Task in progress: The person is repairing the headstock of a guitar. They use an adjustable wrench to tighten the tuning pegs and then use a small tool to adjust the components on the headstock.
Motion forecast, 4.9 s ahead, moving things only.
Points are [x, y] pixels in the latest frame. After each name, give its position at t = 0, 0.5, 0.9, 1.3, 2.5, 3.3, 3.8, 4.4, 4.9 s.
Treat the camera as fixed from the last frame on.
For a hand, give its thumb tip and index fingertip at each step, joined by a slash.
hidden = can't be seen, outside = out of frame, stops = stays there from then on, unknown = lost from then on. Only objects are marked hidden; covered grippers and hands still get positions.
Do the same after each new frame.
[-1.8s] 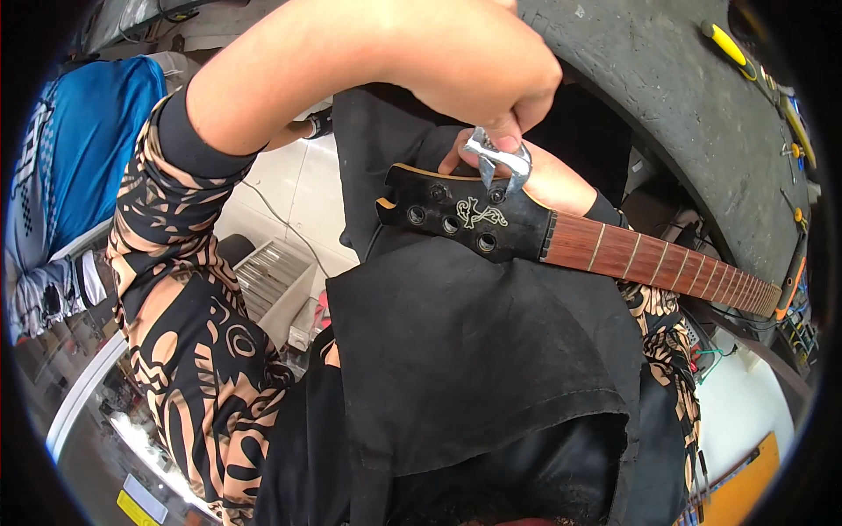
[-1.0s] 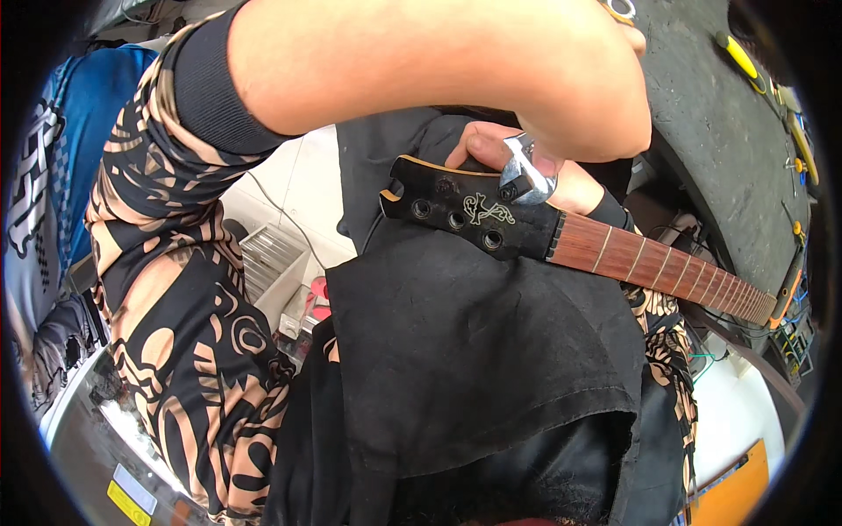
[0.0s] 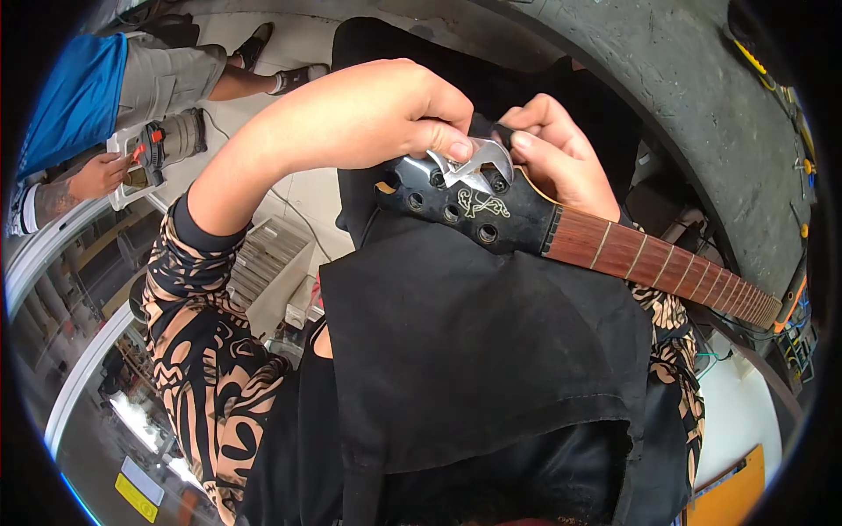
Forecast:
adjustable wrench: [463, 163] [476, 128] [527, 162] [524, 167] [489, 157] [504, 132] [510, 137] [501, 133] [474, 152]
black tuning peg: [503, 139] [530, 142] [517, 182] [515, 185] [556, 177] [518, 179] [519, 172] [515, 172] [552, 159]
black tuning peg: [437, 178] [443, 171] [454, 177] [454, 180] [457, 167] [455, 174] [457, 165] [454, 165] [450, 164]
left hand: [468, 152]/[441, 144] [480, 139]/[470, 111] [541, 169]/[510, 125] [542, 175]/[513, 129] [485, 152]/[485, 140] [500, 107]/[532, 131] [500, 103]/[533, 130] [491, 114]/[527, 133] [463, 137]/[475, 132]
right hand: [523, 131]/[508, 126] [550, 157]/[508, 147] [506, 154]/[479, 151] [512, 155]/[477, 147] [560, 185]/[557, 166] [513, 156]/[488, 147] [514, 162]/[480, 135] [525, 150]/[483, 132] [528, 175]/[546, 163]

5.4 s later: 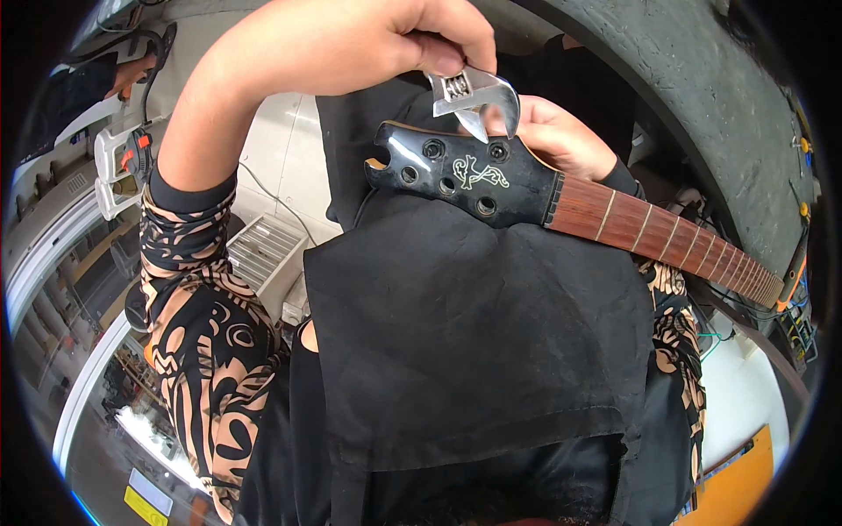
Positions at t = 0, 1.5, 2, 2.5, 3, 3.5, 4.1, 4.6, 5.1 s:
guitar neck with black headstock: [591, 212] [586, 208] [589, 214] [589, 212] [601, 221] [631, 234] stops
adjustable wrench: [460, 89] [454, 134] hidden hidden hidden hidden hidden hidden hidden
black tuning peg: [497, 149] [536, 135] [474, 119] [450, 121] [459, 114] [469, 106] [441, 107] [466, 114] [494, 123]
left hand: [450, 76]/[481, 81] [434, 115]/[455, 108] outside unknown
right hand: [500, 123]/[469, 123] [512, 146]/[518, 133] [493, 128]/[470, 128] [458, 120]/[424, 120] [438, 119]/[406, 123] [466, 128]/[466, 99] [452, 123]/[432, 117] [446, 119]/[409, 116] [477, 147]/[472, 119]

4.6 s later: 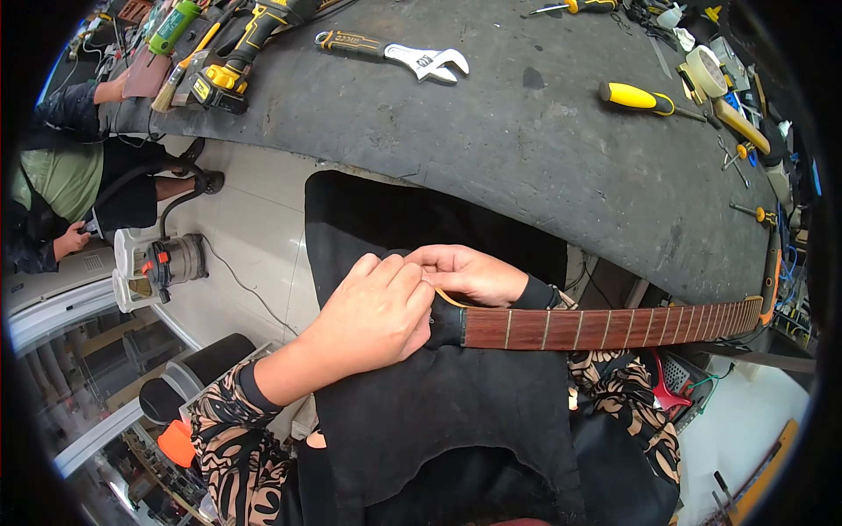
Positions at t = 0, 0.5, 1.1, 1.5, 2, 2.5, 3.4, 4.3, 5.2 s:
black tuning peg: [431, 271] [449, 275] [431, 268] [419, 264] [418, 263] [422, 263] [432, 262] [446, 264] [450, 255]
left hand: [416, 311]/[419, 297] [422, 305]/[409, 303] [415, 311]/[408, 304] [418, 308]/[413, 300] [418, 306]/[409, 298] [420, 303]/[406, 305] [414, 307]/[419, 289] [424, 301]/[415, 289] [410, 268]/[400, 262]
right hand: [418, 276]/[395, 274] [440, 293]/[435, 275] [414, 275]/[404, 282] [425, 280]/[410, 279] [420, 275]/[408, 277] [433, 281]/[420, 277] [429, 271]/[417, 272] [438, 283]/[433, 270] [430, 262]/[412, 275]

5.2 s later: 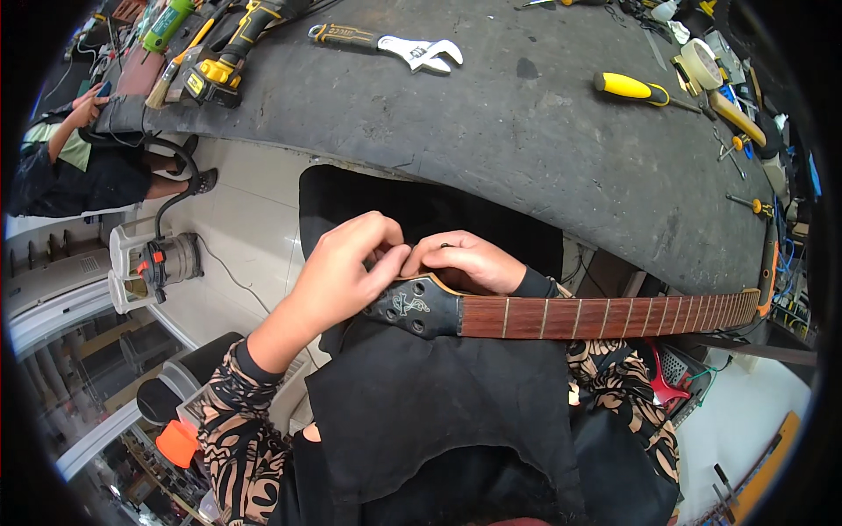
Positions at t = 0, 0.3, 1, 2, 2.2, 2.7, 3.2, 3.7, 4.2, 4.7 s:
guitar neck with black headstock: [555, 318] [559, 316] [567, 319] [517, 294] [518, 283] [509, 301] [508, 331] stops
black tuning peg: hidden hidden hidden [381, 258] [375, 247] [363, 246] [374, 259] [384, 271] [395, 283] [369, 276]
left hand: [404, 261]/[395, 255] [410, 257]/[404, 257] [382, 315]/[402, 284] [356, 262]/[374, 243] [354, 247]/[359, 230] [361, 287]/[353, 264] [366, 316]/[365, 315] [376, 317]/[369, 318] [379, 320]/[377, 312] [371, 312]/[374, 303]
right hand: [424, 255]/[407, 269] [404, 237]/[394, 264] [593, 423]/[593, 419] [590, 395]/[589, 374] [490, 298]/[493, 296] [380, 246]/[375, 257] [375, 285]/[384, 304] [380, 286]/[376, 305] [394, 297]/[386, 289] [374, 280]/[371, 297]

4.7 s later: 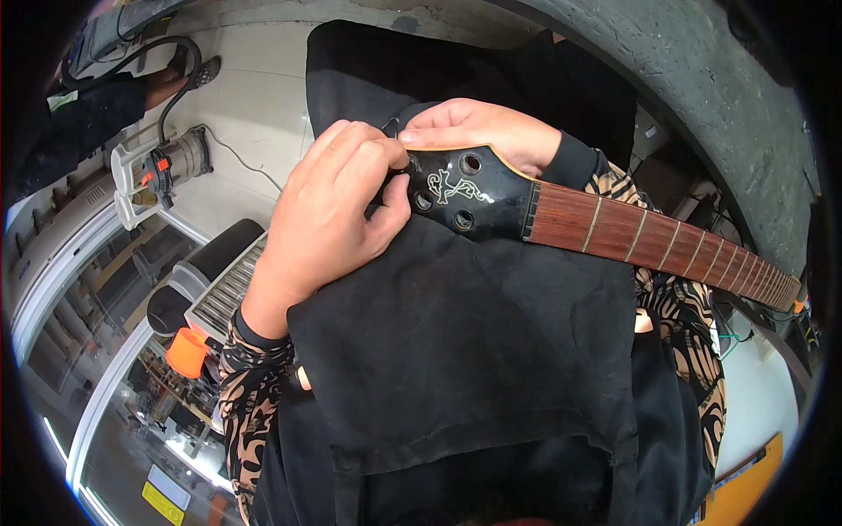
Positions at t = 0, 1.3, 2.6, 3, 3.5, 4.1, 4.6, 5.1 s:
black tuning peg: [392, 131] [409, 119] [457, 131] [410, 141] [410, 115] [401, 117] [419, 148] [395, 121]
left hand: [393, 179]/[398, 163] [399, 173]/[395, 157] [408, 170]/[397, 157] [396, 170]/[407, 147] [404, 164]/[407, 143] [406, 160]/[407, 141] [414, 163]/[402, 155] [408, 165]/[407, 144]
right hand: [400, 135]/[395, 160] [416, 134]/[402, 151] [449, 155]/[425, 141] [404, 128]/[398, 153] [417, 123]/[409, 149] [415, 124]/[408, 147] [442, 152]/[430, 142] [407, 124]/[399, 148]

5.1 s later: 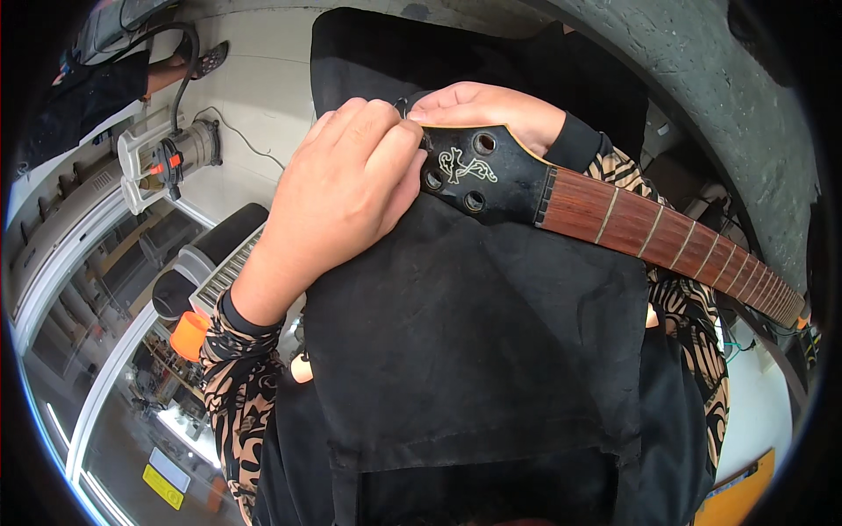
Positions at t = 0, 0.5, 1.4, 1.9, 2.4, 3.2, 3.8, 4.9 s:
guitar neck with black headstock: [599, 212] [596, 212] [596, 211] [596, 210] [596, 209] [599, 212] [607, 216] [617, 212]
black tuning peg: [401, 110] [424, 111] [471, 116] [414, 102] [415, 100] [409, 102] [419, 101] [442, 90]
left hand: [412, 156]/[411, 135] [414, 146]/[399, 141] [413, 145]/[397, 137] [413, 149]/[402, 137] [406, 153]/[411, 127] [407, 153]/[415, 127] [406, 163]/[424, 131] [401, 143]/[407, 117]
right hand: [413, 114]/[405, 138] [450, 139]/[440, 123] [451, 127]/[431, 119] [429, 116]/[420, 124] [427, 115]/[430, 130] [428, 113]/[418, 132] [436, 114]/[426, 128] [435, 108]/[412, 99]

